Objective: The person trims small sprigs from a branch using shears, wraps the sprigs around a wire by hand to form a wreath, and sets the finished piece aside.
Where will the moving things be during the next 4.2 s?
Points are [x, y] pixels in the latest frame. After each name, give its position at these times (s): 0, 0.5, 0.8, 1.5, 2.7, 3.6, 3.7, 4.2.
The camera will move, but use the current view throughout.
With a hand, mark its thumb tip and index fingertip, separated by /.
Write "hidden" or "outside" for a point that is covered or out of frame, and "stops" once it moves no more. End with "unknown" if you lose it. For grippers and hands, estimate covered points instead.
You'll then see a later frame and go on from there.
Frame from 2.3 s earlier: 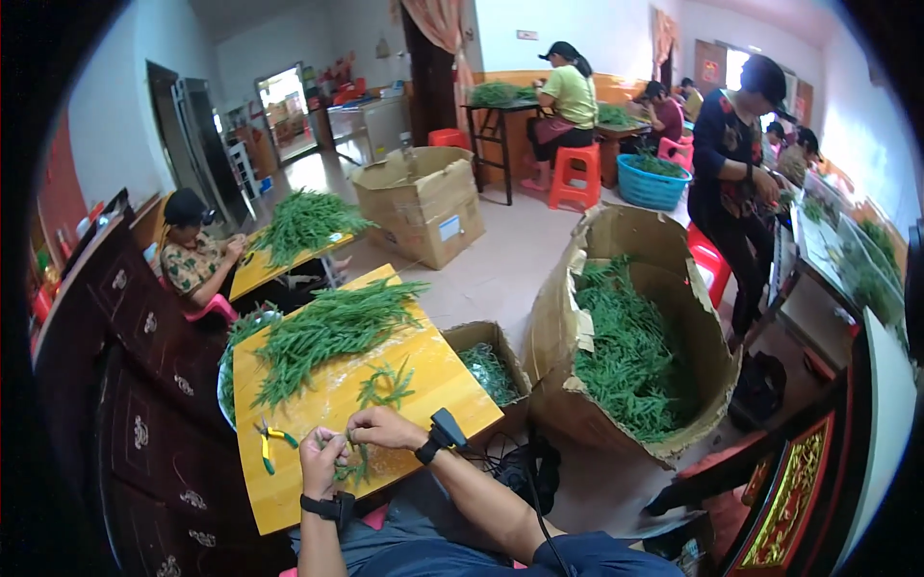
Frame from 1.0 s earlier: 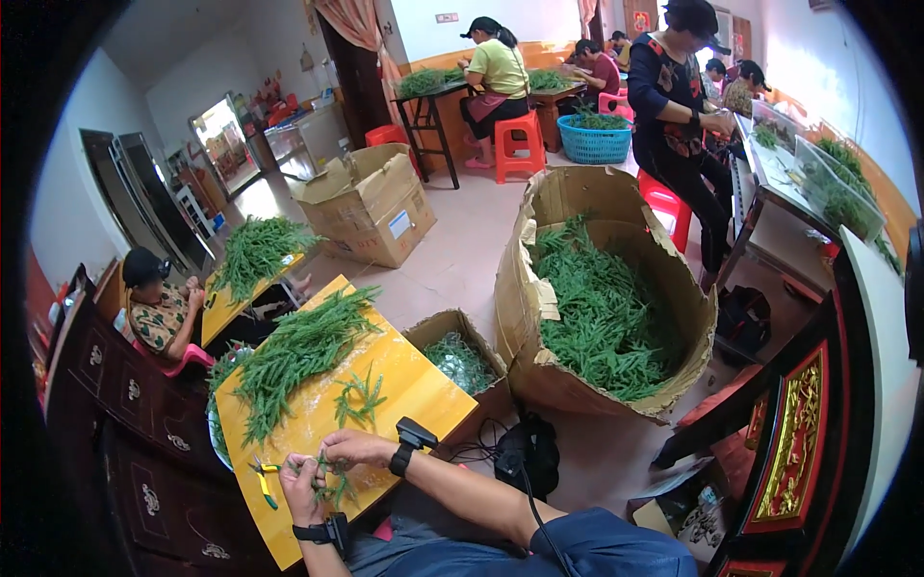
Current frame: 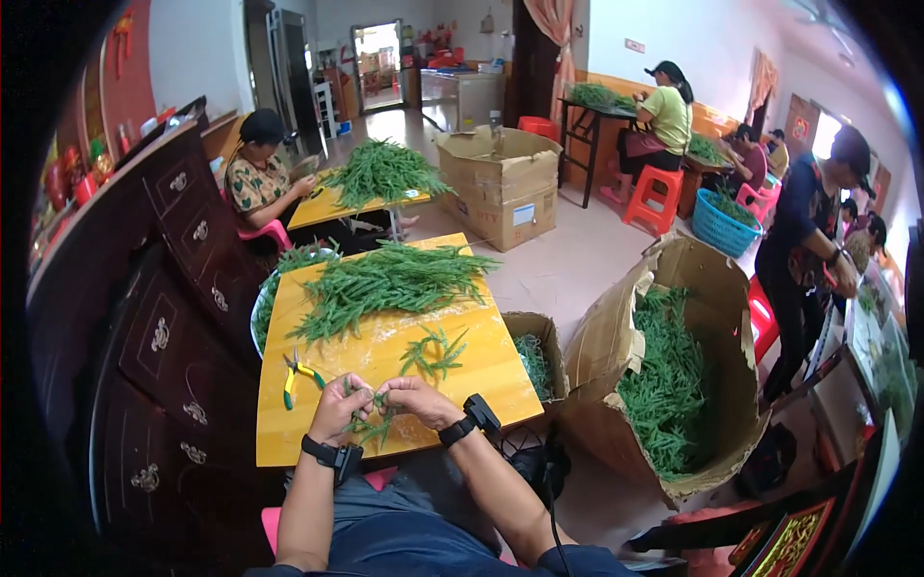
small green sprig wreath: [371, 421] [371, 419] [371, 415] [372, 404] [431, 355] [438, 355] stops
green wired leaf sprig: hidden hidden hidden hidden hidden [364, 314] [371, 328] [349, 383]
left hand: [369, 390]/[366, 393] [366, 390]/[365, 393] [362, 387]/[360, 389] [358, 385]/[363, 388] [356, 362]/[361, 358] [368, 321]/[362, 313] [372, 324]/[366, 320] [348, 366]/[352, 374]
right hand: [385, 397]/[380, 403] [381, 394]/[384, 405] [380, 387]/[384, 401] [379, 380]/[378, 393] [447, 348]/[452, 343] [431, 376]/[432, 363] [436, 372]/[436, 360] [411, 357]/[405, 352]

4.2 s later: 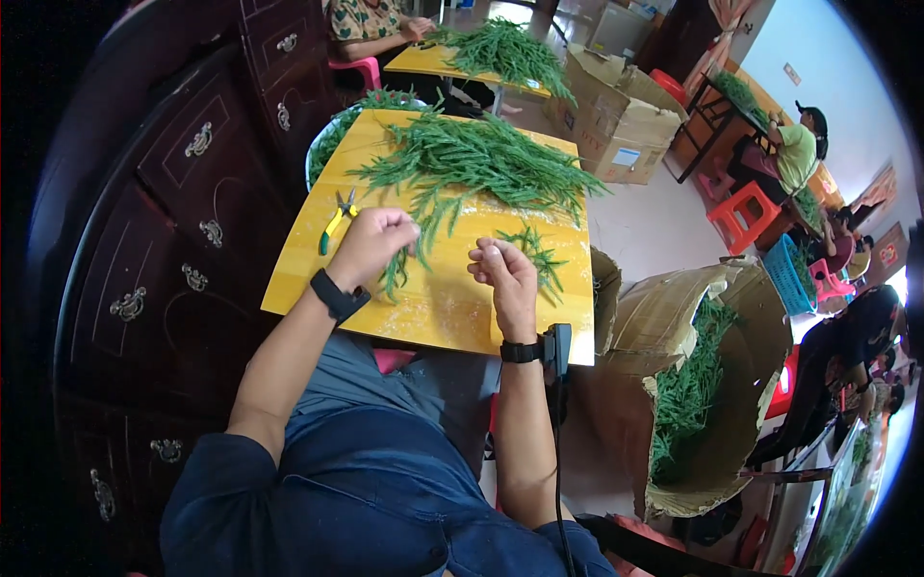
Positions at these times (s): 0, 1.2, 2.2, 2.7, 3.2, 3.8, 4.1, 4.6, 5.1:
green wired leaf sprig: [409, 248] [432, 239] [423, 274] [438, 287] [429, 291] [429, 280] [426, 278] [421, 282] [422, 293]
left hand: [415, 228]/[415, 239] [393, 236]/[404, 229] [416, 255]/[421, 252] [437, 267]/[437, 265] [435, 266]/[441, 265] [432, 263]/[432, 258] [429, 258]/[426, 258] [428, 261]/[425, 261] [428, 266]/[429, 265]
right hand: [493, 247]/[487, 238] [504, 246]/[495, 239] [480, 263]/[465, 267] [455, 277]/[452, 276] [451, 280]/[445, 287] [445, 276]/[452, 271] [443, 274]/[447, 263] [447, 268]/[443, 251] [444, 281]/[443, 261]

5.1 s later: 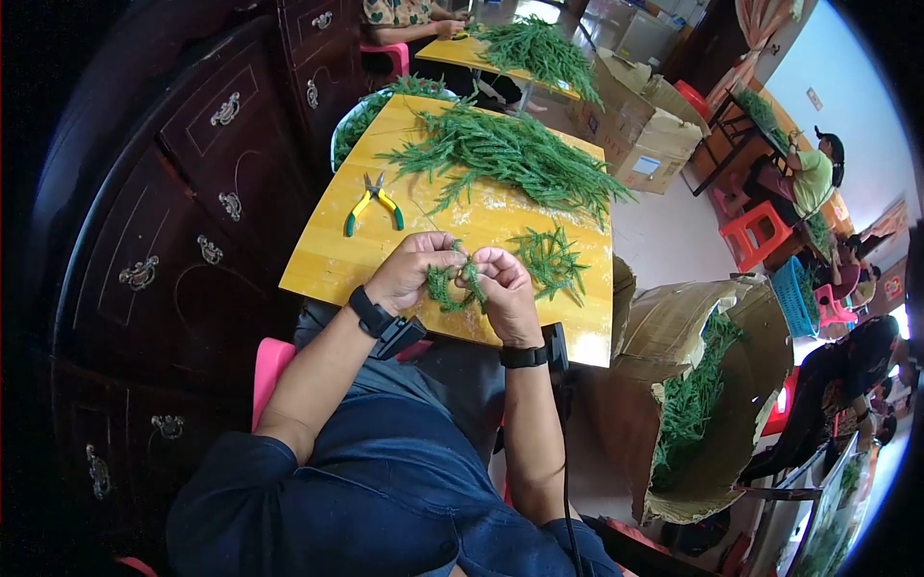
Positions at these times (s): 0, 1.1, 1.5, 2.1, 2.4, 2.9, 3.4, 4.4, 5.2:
green wired leaf sprig: [453, 284] [448, 266] [448, 269] [451, 275] [452, 266] [464, 272] [462, 277] [458, 282] [457, 290]
left hand: [461, 257]/[462, 257] [444, 239]/[448, 237] [448, 244]/[452, 245] [459, 243]/[461, 243] [456, 237]/[457, 238] [467, 247]/[466, 251] [468, 250]/[468, 252] [461, 254]/[460, 255] [470, 262]/[471, 262]
right hand: [476, 274]/[476, 254] [480, 256]/[489, 244] [472, 263]/[478, 248] [472, 274]/[479, 256] [475, 262]/[481, 250] [493, 257]/[493, 257] [483, 252]/[473, 256] [482, 265]/[478, 272] [482, 269]/[482, 270]

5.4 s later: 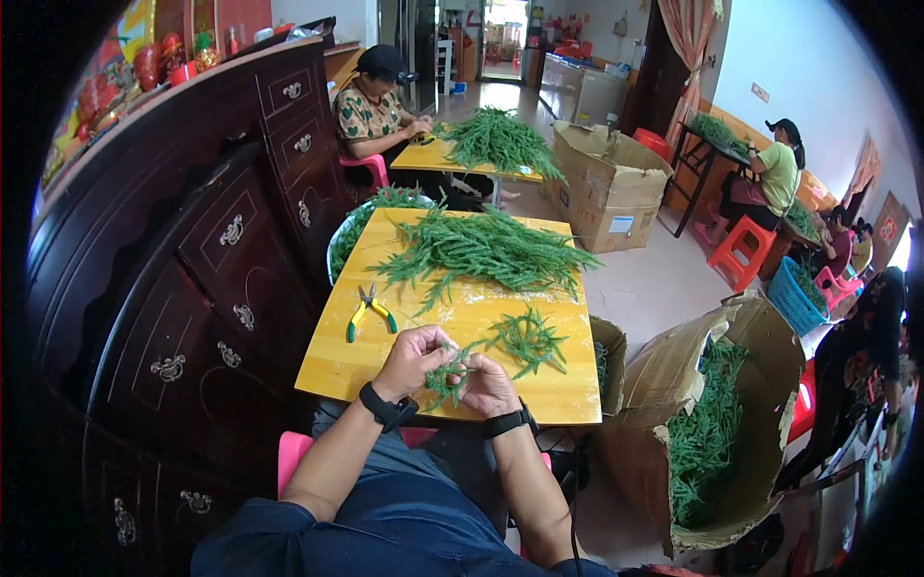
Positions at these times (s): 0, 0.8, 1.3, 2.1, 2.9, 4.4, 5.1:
green wired leaf sprig: [448, 378] [437, 365] [446, 364] [441, 363] [445, 361] [532, 336] [532, 336]
left hand: [453, 353]/[454, 352] [438, 341]/[438, 341] [445, 342]/[445, 341] [443, 341]/[444, 340] [446, 341]/[443, 337] [450, 288]/[441, 277] [423, 258]/[416, 252]
right hand: [467, 358]/[466, 357] [458, 350]/[459, 346] [473, 340]/[463, 340] [461, 349]/[456, 345] [461, 344]/[457, 340] [511, 333]/[515, 319] [495, 335]/[494, 327]

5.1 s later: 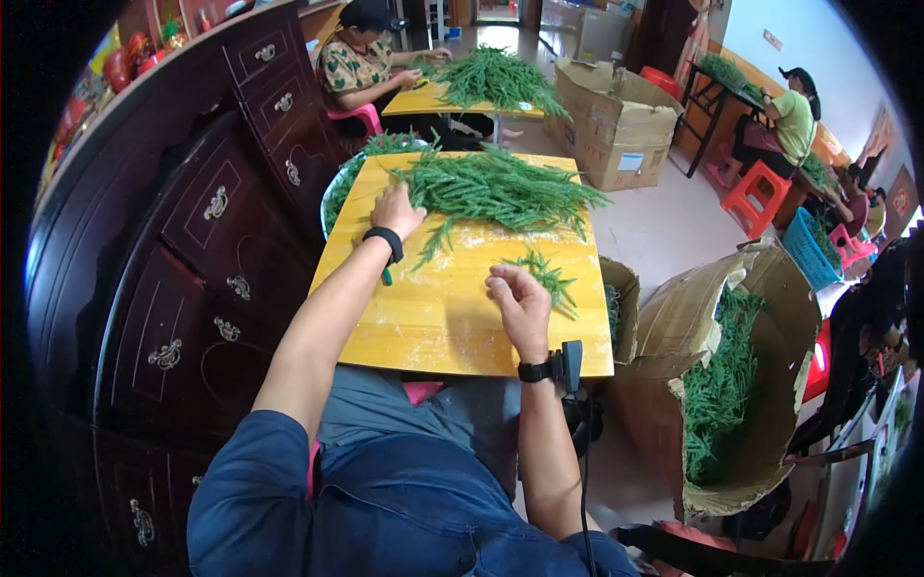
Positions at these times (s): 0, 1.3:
green wired leaf sprig: [414, 188] [421, 224]
right hand: [496, 282]/[494, 272] [481, 292]/[479, 283]

